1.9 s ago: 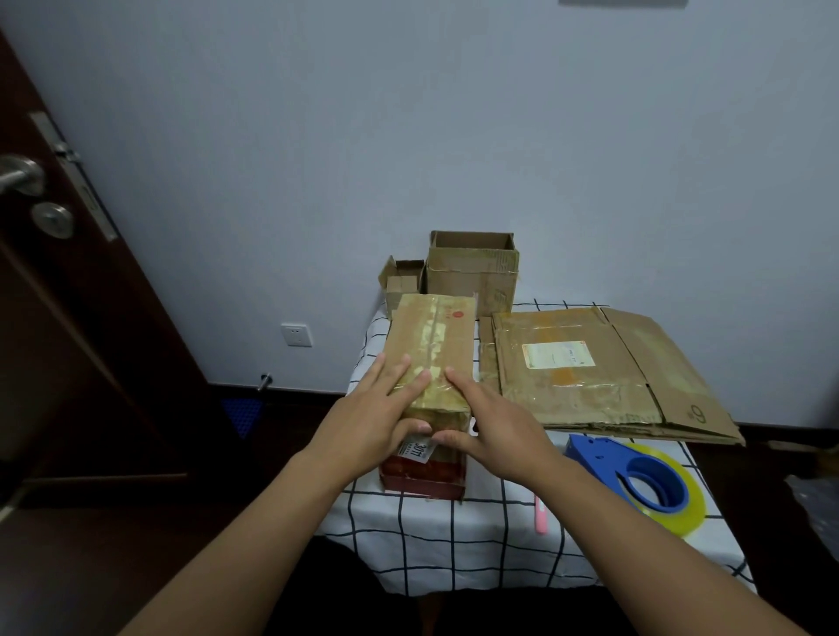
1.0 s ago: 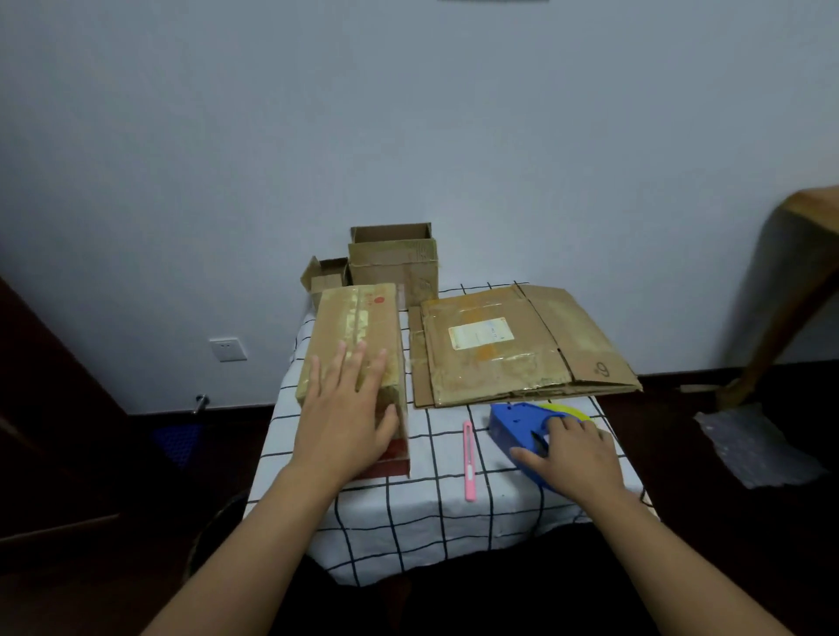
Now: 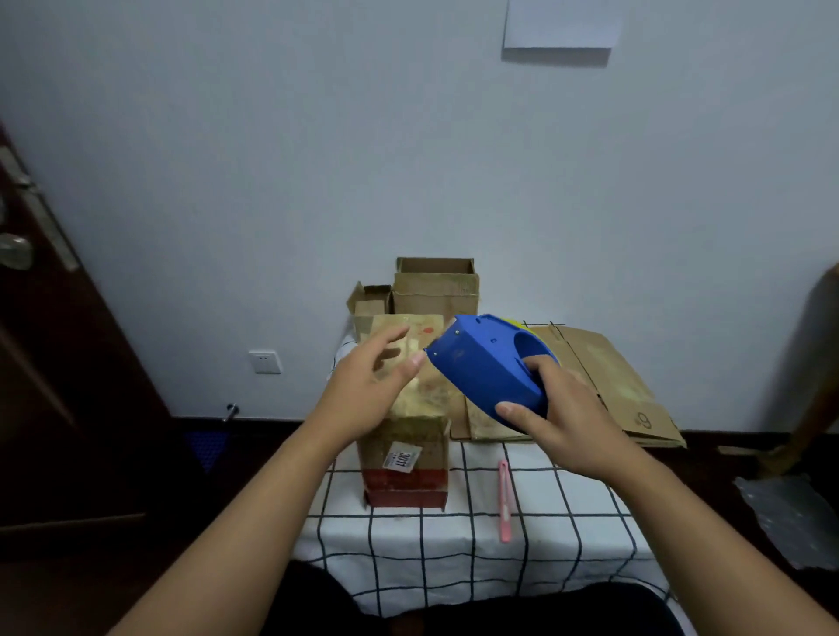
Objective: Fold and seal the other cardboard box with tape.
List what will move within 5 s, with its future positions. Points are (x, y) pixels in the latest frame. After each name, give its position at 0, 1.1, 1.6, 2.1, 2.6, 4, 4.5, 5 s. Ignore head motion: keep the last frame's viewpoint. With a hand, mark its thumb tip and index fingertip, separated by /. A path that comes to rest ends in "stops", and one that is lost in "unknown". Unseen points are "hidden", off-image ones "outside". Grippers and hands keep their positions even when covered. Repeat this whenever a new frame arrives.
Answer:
blue tape dispenser with yellow roll: (496, 367) (403, 347) (395, 344) (435, 332) (455, 339) (464, 394) (459, 397) (448, 395)
left hand: (422, 353)/(412, 323) (347, 325)/(371, 333) (330, 312)/(354, 323) (318, 301)/(335, 308) (336, 316)/(342, 330) (347, 393)/(351, 406) (344, 402)/(343, 416) (340, 406)/(349, 416)
right hand: (500, 406)/(515, 379) (432, 381)/(436, 355) (426, 362)/(419, 339) (450, 333)/(429, 297) (457, 356)/(426, 288) (454, 396)/(417, 359) (447, 397)/(410, 362) (432, 400)/(397, 367)

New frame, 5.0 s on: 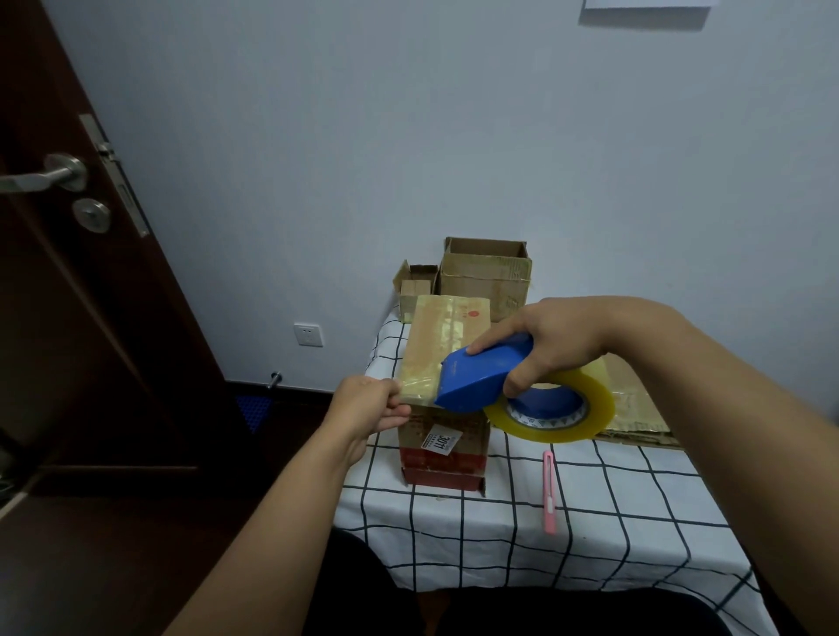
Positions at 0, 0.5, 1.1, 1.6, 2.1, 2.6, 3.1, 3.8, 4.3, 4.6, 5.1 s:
taped cardboard box with red band: (440, 388) (440, 388) (459, 380) (479, 385) (479, 378) (476, 372) (478, 373) (492, 377) (481, 375) (484, 377) (485, 384)
blue tape dispenser with yellow roll: (523, 386) (530, 384) (536, 386) (578, 404) (584, 419) (561, 430) (560, 425) (636, 449) (617, 465) (610, 445) (648, 497)
left hand: (395, 385)/(403, 396) (400, 386)/(391, 377) (433, 422)/(437, 380) (440, 411)/(445, 388) (462, 440)/(473, 385) (481, 435)/(489, 387) (481, 430)/(482, 394) (487, 423)/(499, 387) (479, 424)/(492, 388) (486, 422)/(499, 386) (485, 422)/(500, 386)
right hand: (497, 387)/(459, 351) (499, 386)/(463, 353) (503, 386)/(467, 351) (568, 405)/(526, 359) (588, 435)/(548, 375) (561, 457)/(541, 394) (539, 448)/(529, 367) (610, 454)/(574, 386) (575, 464)/(547, 412) (607, 448)/(596, 395) (621, 518)/(635, 459)

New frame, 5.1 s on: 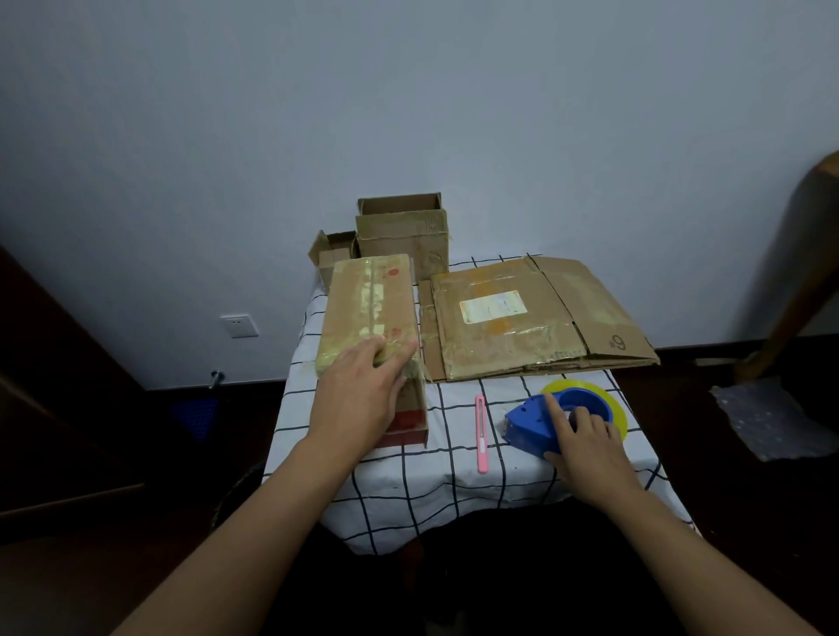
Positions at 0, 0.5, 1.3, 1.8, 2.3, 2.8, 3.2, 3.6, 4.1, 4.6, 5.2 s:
left hand: (398, 381)/(407, 343) (391, 386)/(391, 350) (380, 397)/(378, 343) (349, 381)/(328, 343) (345, 374)/(336, 362) (358, 369)/(338, 359) (328, 373)/(332, 355) (316, 383)/(316, 374) (311, 382)/(322, 374) (378, 371)/(361, 333) (407, 372)/(378, 363)
right hand: (544, 444)/(551, 387) (423, 387)/(428, 346) (400, 392)/(403, 328) (392, 391)/(388, 348) (394, 367)/(390, 356) (377, 364)/(391, 361) (399, 369)/(390, 353) (399, 368)/(388, 354) (401, 369)/(387, 353) (392, 374)/(393, 319) (416, 390)/(415, 380)

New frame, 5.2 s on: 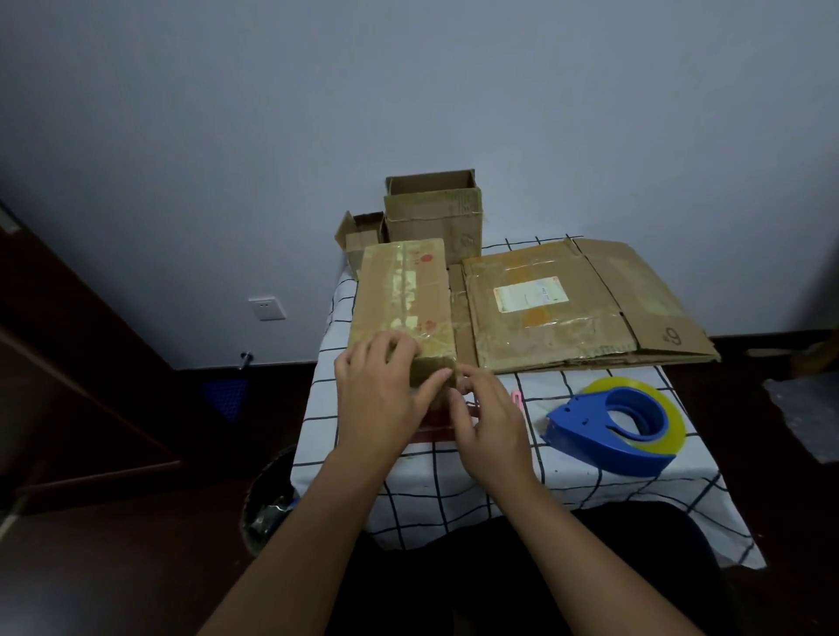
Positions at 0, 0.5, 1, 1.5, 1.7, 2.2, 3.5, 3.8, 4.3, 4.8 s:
taped cardboard box with red band: (404, 334) (405, 333) (401, 334) (396, 337) (397, 336) (388, 346) (382, 349) (387, 318) (408, 344) (404, 347)
left hand: (444, 370)/(412, 359) (457, 361)/(415, 355) (437, 366)/(408, 357) (440, 368)/(409, 347) (462, 349)/(407, 320) (377, 374)/(361, 321) (427, 371)/(371, 336) (452, 368)/(414, 318) (406, 387)/(398, 336) (404, 386)/(401, 349)
right hand: (453, 390)/(451, 378) (432, 410)/(435, 389) (442, 380)/(452, 381) (441, 379)/(451, 386) (466, 347)/(446, 348) (449, 274)/(475, 252) (477, 277)/(482, 259) (476, 293)/(468, 288) (438, 400)/(439, 338) (435, 397)/(432, 330)

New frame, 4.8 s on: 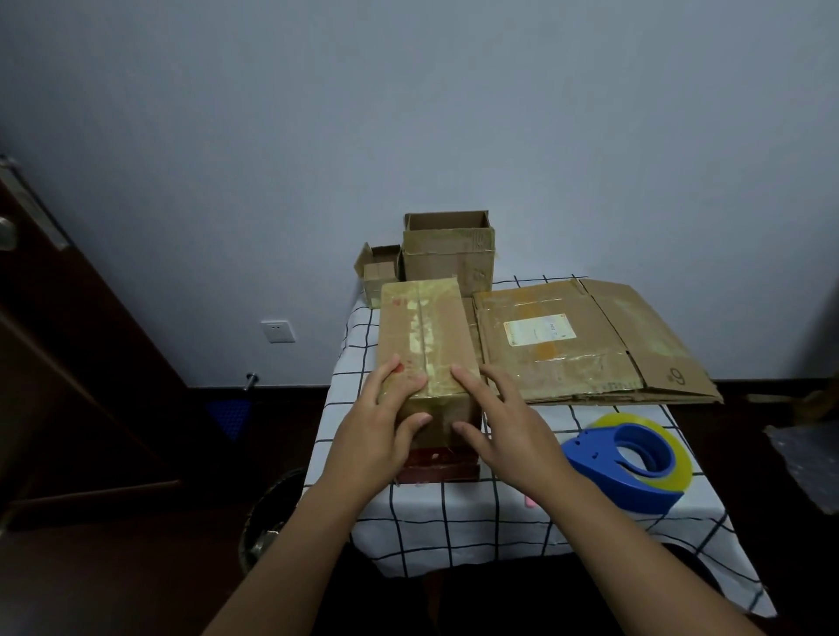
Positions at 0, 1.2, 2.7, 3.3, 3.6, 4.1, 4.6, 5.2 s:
blue tape dispenser with yellow roll: (628, 463) (635, 414) (461, 331) (575, 334) (606, 379) (577, 405) (550, 392) (541, 398)
left hand: (426, 412)/(424, 375) (464, 394)/(447, 368) (393, 285)/(403, 281) (371, 281)/(375, 275) (373, 327)/(376, 327) (373, 375)/(368, 370) (374, 393)/(370, 383) (442, 434)/(441, 383)
right hand: (454, 423)/(455, 359) (607, 436)/(624, 401) (481, 347)/(456, 269) (535, 356)/(500, 251) (558, 382)/(510, 295) (530, 388)/(483, 334) (514, 384)/(470, 341) (512, 390)/(468, 344)

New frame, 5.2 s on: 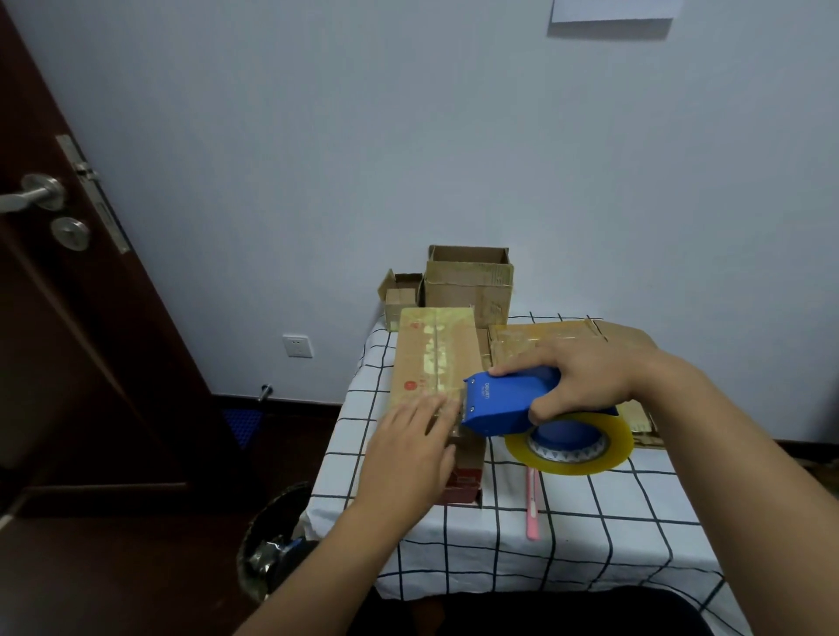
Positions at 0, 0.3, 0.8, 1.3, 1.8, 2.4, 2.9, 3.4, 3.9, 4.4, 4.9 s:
blue tape dispenser with yellow roll: (547, 420) (541, 425) (603, 439) (614, 476) (588, 456) (632, 492) stops
left hand: (451, 452)/(454, 404) (449, 438)/(448, 401) (440, 437)/(451, 402) (452, 451)/(475, 406) (490, 449)/(513, 400) (492, 460)/(508, 410) (459, 460)/(462, 407) (430, 443)/(418, 386) (436, 420)/(422, 410) (447, 421)/(422, 410) (415, 424)/(426, 406)
right hand: (520, 414)/(482, 368) (510, 430)/(482, 365) (574, 443)/(534, 381) (574, 480)/(534, 437) (584, 465)/(585, 409) (593, 500)/(607, 468) (483, 453)/(498, 403) (483, 443)/(493, 395) (477, 423)/(480, 412) (460, 420)/(481, 419) (460, 426)/(485, 420)

